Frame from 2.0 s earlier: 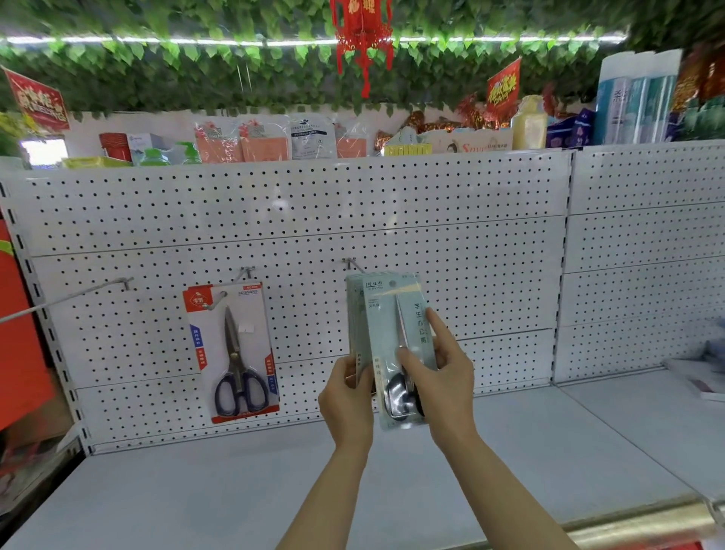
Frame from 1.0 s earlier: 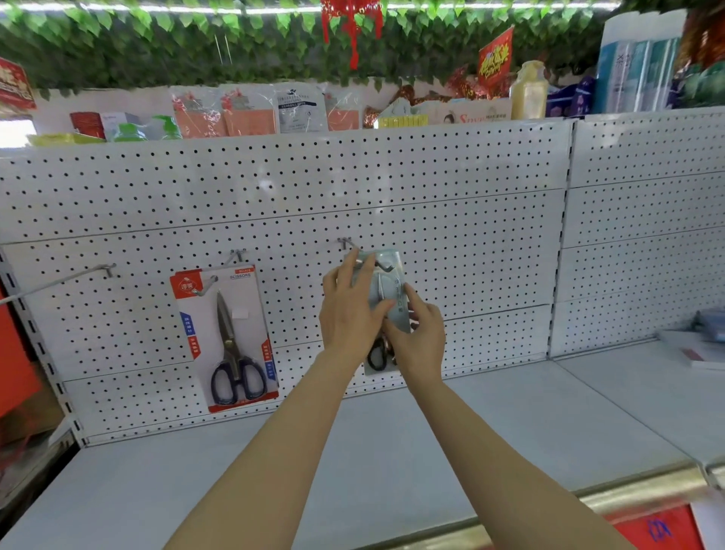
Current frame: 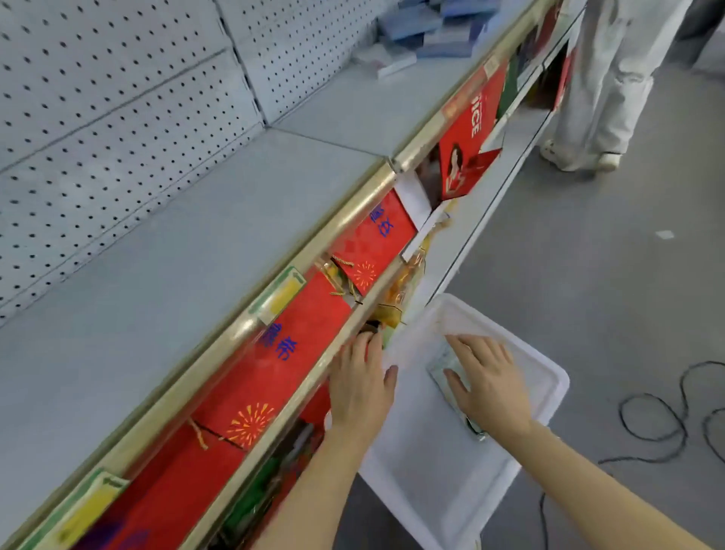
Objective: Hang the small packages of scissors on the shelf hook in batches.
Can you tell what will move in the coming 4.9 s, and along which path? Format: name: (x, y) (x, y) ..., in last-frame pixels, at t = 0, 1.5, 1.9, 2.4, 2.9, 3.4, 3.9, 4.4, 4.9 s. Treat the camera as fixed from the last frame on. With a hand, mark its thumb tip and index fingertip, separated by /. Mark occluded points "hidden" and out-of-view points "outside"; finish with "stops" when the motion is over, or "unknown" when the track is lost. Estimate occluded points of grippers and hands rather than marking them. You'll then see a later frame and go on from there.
small scissors in pale green package: (453, 383) (413, 427) (334, 379) outside hidden outside hidden hidden hidden
small scissors in pale green package: hidden (455, 396) (401, 366) (200, 249) outside outside outside outside outside
left hand: (395, 368)/(380, 338) (413, 426)/(398, 409) (350, 387)/(293, 361) outside outside outside unknown
right hand: (449, 366)/(452, 339) (458, 411)/(461, 375) (392, 370)/(408, 326) (171, 239)/(186, 151) outside outside outside outside outside

